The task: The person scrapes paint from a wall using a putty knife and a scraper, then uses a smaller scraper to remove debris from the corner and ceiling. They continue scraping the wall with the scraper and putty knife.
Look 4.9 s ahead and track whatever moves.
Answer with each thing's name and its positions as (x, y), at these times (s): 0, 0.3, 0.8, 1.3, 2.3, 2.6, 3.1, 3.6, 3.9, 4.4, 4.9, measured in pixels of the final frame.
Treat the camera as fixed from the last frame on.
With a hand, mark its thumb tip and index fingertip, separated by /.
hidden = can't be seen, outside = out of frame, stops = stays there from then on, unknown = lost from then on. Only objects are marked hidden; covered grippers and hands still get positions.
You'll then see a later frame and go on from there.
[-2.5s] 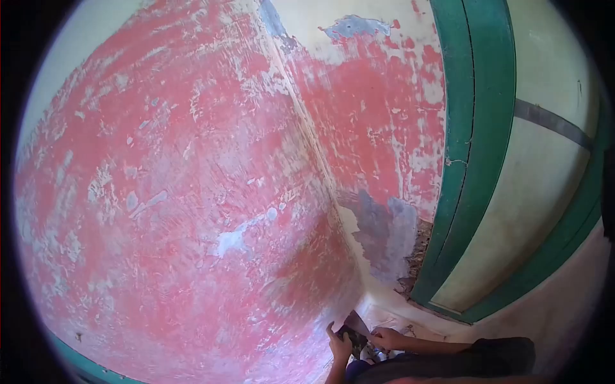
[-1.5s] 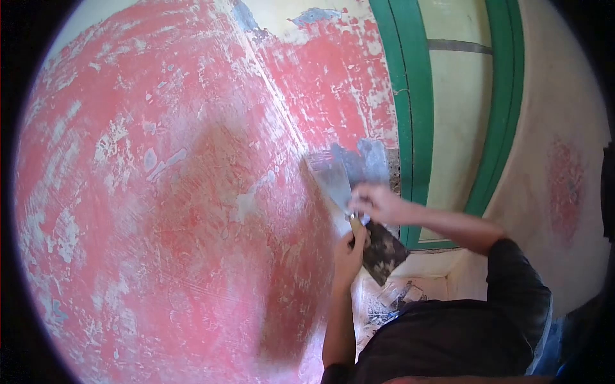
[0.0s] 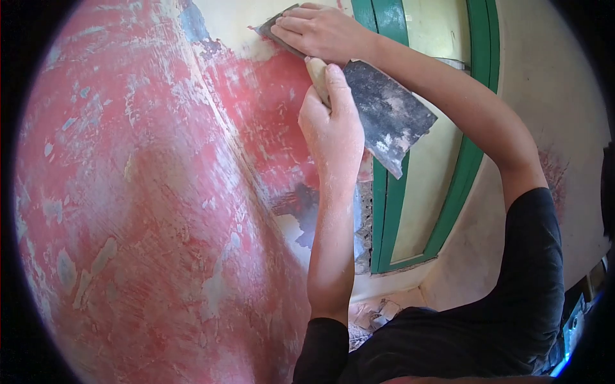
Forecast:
putty knife with wooden handle: (304, 56) (301, 56) (293, 67) (291, 72) (279, 73) (277, 74) (279, 69) (278, 74) (274, 71) (255, 79) (262, 81)
wide dark metal scraper: (384, 115) (384, 117) (373, 126) (368, 137) (359, 139) (361, 139) (359, 133) (356, 138) (353, 136) (334, 146) (339, 144)
left hand: (332, 67)/(343, 89) (328, 71)/(340, 87) (315, 78)/(329, 97) (306, 84)/(325, 103) (289, 84)/(309, 104) (292, 86)/(311, 103) (307, 88)/(313, 114) (305, 97)/(309, 122) (299, 91)/(302, 110) (271, 98)/(280, 122) (282, 100)/(290, 121)
right hand: (292, 45)/(284, 33) (297, 47)/(275, 30) (284, 54)/(262, 38) (277, 53)/(273, 45) (273, 58)/(266, 48) (273, 57)/(268, 49) (275, 54)/(269, 46) (268, 55)/(263, 48) (265, 54)/(260, 47) (253, 62)/(253, 55) (258, 63)/(253, 55)

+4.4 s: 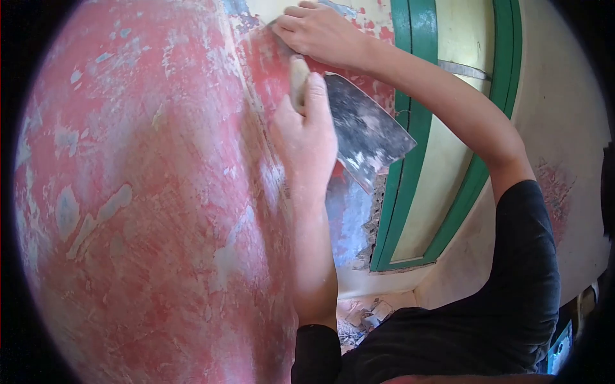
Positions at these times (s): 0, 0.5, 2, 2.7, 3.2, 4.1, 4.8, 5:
putty knife with wooden handle: (295, 56) (301, 59) (300, 54) (308, 49) (300, 48) (284, 44) (287, 56) (284, 54)
wide dark metal scraper: (366, 129) (371, 128) (371, 127) (377, 125) (371, 127) (352, 115) (352, 132) (350, 124)
left hand: (313, 74)/(315, 100) (323, 77)/(324, 100) (324, 75)/(326, 102) (331, 67)/(316, 66) (321, 65)/(323, 86) (307, 62)/(303, 85) (307, 77)/(309, 98) (303, 70)/(303, 90)
right hand: (292, 40)/(293, 34) (296, 43)/(292, 34) (296, 39)/(293, 31) (301, 33)/(297, 25) (294, 33)/(294, 27) (275, 25)/(273, 19) (284, 38)/(266, 24) (277, 36)/(274, 27)

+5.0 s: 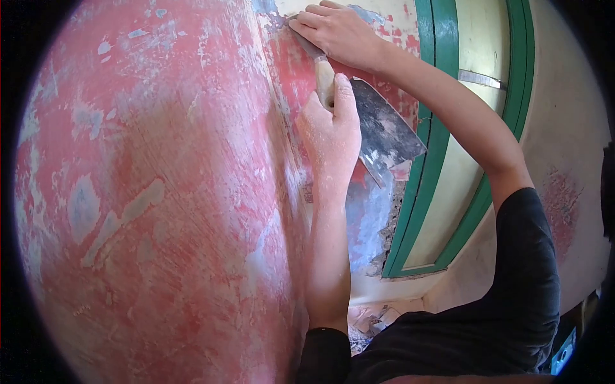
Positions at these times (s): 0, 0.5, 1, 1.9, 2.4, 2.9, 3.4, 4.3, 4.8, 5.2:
putty knife with wooden handle: (317, 56) (296, 42) (298, 46) (378, 85) (379, 46) (386, 36) (383, 44) (377, 40) (374, 42) (372, 48)
wide dark metal scraper: (383, 130) (365, 114) (370, 126) (433, 160) (445, 126) (455, 116) (445, 122) (442, 123) (437, 123) (433, 130)
left hand: (341, 73)/(336, 94) (318, 58)/(323, 83) (314, 65)/(318, 86) (400, 114)/(393, 121) (406, 69)/(383, 61) (411, 57)/(405, 71) (405, 65)/(397, 69) (401, 60)/(383, 52) (398, 62)/(377, 52) (396, 68)/(384, 74)
right hand: (308, 38)/(306, 29) (294, 33)/(292, 22) (300, 36)/(294, 27) (368, 65)/(361, 47) (370, 29)/(368, 22) (375, 23)/(374, 12) (374, 26)/(372, 17) (365, 21)/(364, 11) (362, 23)/(362, 14) (362, 26)/(358, 18)

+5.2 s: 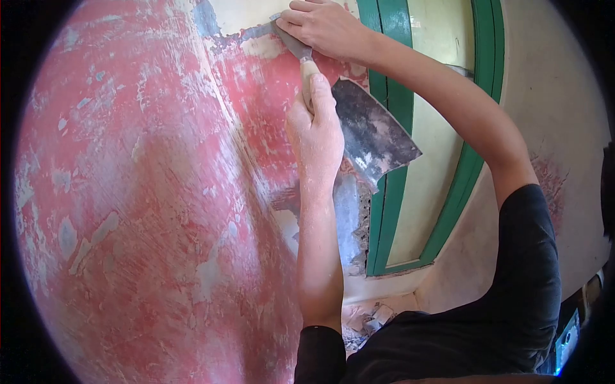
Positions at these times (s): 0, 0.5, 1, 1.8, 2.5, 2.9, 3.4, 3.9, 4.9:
putty knife with wooden handle: (305, 57) (293, 53) (286, 59) (283, 70) (278, 58) (284, 69) (273, 57) (268, 64) (265, 64)
wide dark metal scraper: (372, 132) (359, 130) (348, 131) (342, 146) (342, 132) (342, 143) (339, 130) (328, 140) (323, 139)
left hand: (320, 75)/(319, 81) (302, 72)/(298, 69) (296, 78)/(291, 81) (282, 79)/(295, 91) (285, 73)/(293, 78) (291, 84)/(289, 82) (281, 63)/(300, 85) (270, 77)/(283, 85) (266, 78)/(282, 82)
right hand: (298, 34)/(294, 27) (289, 34)/(285, 23) (282, 35)/(276, 26) (276, 41)/(277, 36) (271, 38)/(269, 33) (276, 39)/(274, 33) (273, 41)/(263, 31) (263, 47)/(262, 41) (259, 45)/(253, 37)

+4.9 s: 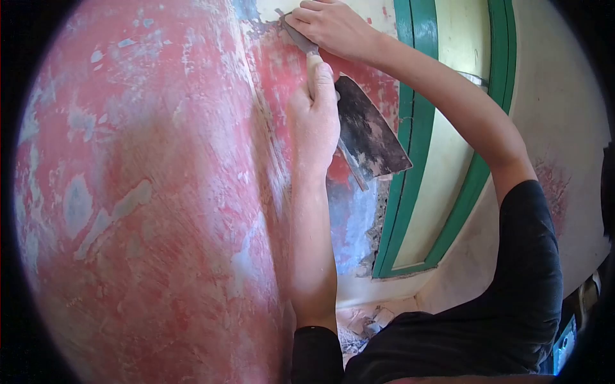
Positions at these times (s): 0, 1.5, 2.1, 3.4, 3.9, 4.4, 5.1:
putty knife with wooden handle: (311, 52) (301, 48) (288, 45) (282, 38) (262, 4) (274, 10) outside
wide dark metal scraper: (367, 131) (365, 123) (351, 124) (339, 112) (321, 68) (330, 82) (295, 27)
left hand: (321, 63)/(327, 72) (311, 55)/(327, 70) (291, 50)/(312, 67) (277, 38)/(303, 60) (268, 3)/(282, 13) (275, 9)/(291, 27) outside
right hand: (304, 34)/(299, 26) (292, 32)/(290, 25) (290, 33)/(285, 25) (280, 21)/(272, 11) outside (274, 3)/outside outside

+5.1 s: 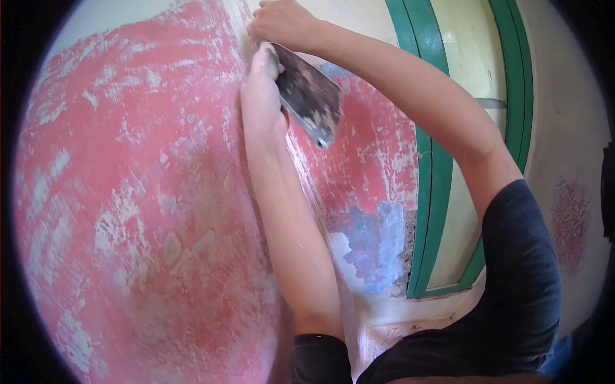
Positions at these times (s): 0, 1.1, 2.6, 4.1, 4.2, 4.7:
putty knife with wooden handle: (262, 43) (360, 284) (424, 297) (363, 259) stops
wide dark metal scraper: (307, 96) (388, 334) (412, 312) (361, 271) stops
left hand: (265, 46)/(277, 50) (386, 325)/(378, 316) (404, 307)/(397, 297) (369, 266)/(364, 268) (368, 266)/(364, 268) (364, 264)/(360, 268)
right hand: (262, 34)/(266, 34) (370, 296)/(370, 297) (431, 302)/(424, 300) (374, 267)/(371, 261) stops

